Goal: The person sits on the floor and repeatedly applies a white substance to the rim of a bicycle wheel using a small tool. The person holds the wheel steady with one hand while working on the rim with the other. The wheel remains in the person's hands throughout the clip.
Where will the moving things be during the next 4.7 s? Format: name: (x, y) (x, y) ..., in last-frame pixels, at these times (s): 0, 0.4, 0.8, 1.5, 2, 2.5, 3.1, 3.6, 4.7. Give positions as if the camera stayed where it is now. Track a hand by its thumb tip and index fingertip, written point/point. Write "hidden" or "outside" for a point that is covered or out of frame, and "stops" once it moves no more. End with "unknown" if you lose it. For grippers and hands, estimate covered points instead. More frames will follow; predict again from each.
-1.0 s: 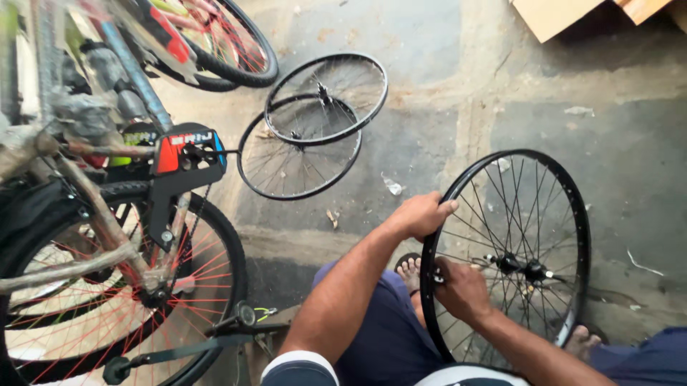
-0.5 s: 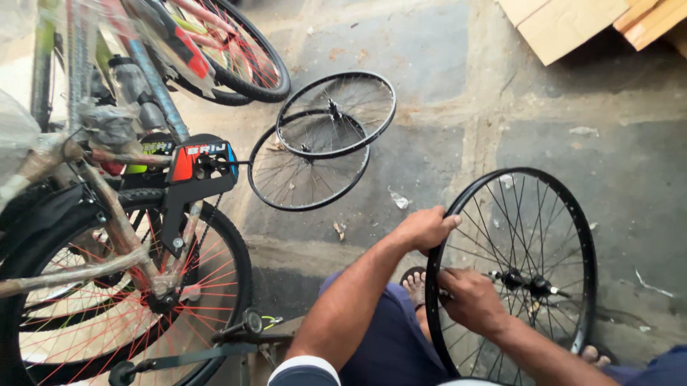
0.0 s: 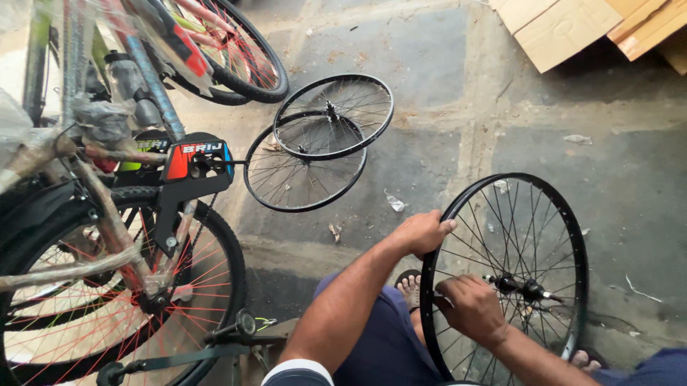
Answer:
small round metal spoke wrench: (439, 297) (434, 301) (434, 302) (433, 303) (432, 306) (442, 317) (466, 281) (435, 280) (434, 292)
left hand: (455, 220)/(438, 227) (453, 228)/(436, 228) (447, 229)/(431, 232) (450, 226)/(434, 239) (447, 226)/(432, 241) (449, 232)/(439, 217) (445, 235)/(436, 223) (446, 223)/(431, 238) (447, 230)/(433, 238)
right hand: (432, 290)/(434, 277) (435, 302)/(431, 286) (426, 306)/(427, 298) (429, 322)/(426, 307) (431, 317)/(423, 295) (444, 311)/(440, 309) (464, 292)/(468, 280) (436, 280)/(431, 279) (429, 300)/(421, 285)

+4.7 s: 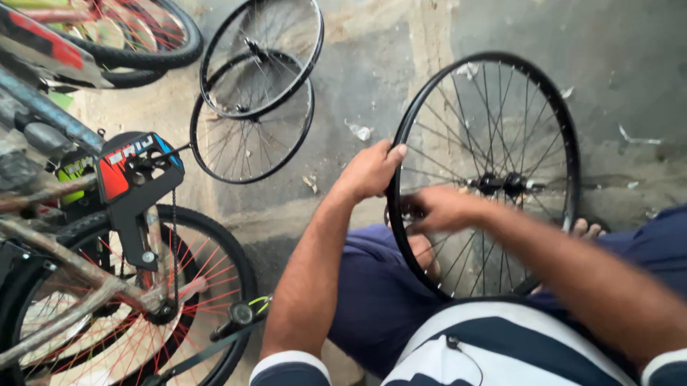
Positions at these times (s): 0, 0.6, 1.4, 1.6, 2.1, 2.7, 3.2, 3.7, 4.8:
small round metal spoke wrench: (411, 217) (411, 218) (413, 216) (411, 217) (415, 217) (430, 233) (446, 248) (423, 229) (422, 232)
left hand: (405, 146)/(395, 159) (407, 149)/(393, 161) (408, 151)/(396, 161) (408, 150)/(397, 160) (414, 147)/(400, 156) (423, 146)/(408, 129) (420, 158)/(402, 133) (417, 152)/(401, 134) (415, 141)/(404, 144)
right hand: (408, 228)/(396, 214) (403, 220)/(412, 206) (417, 224)/(406, 207) (407, 224)/(405, 208) (418, 218)/(415, 206) (435, 265)/(428, 254) (443, 252)/(436, 242) (419, 239)/(412, 221) (422, 231)/(422, 221)

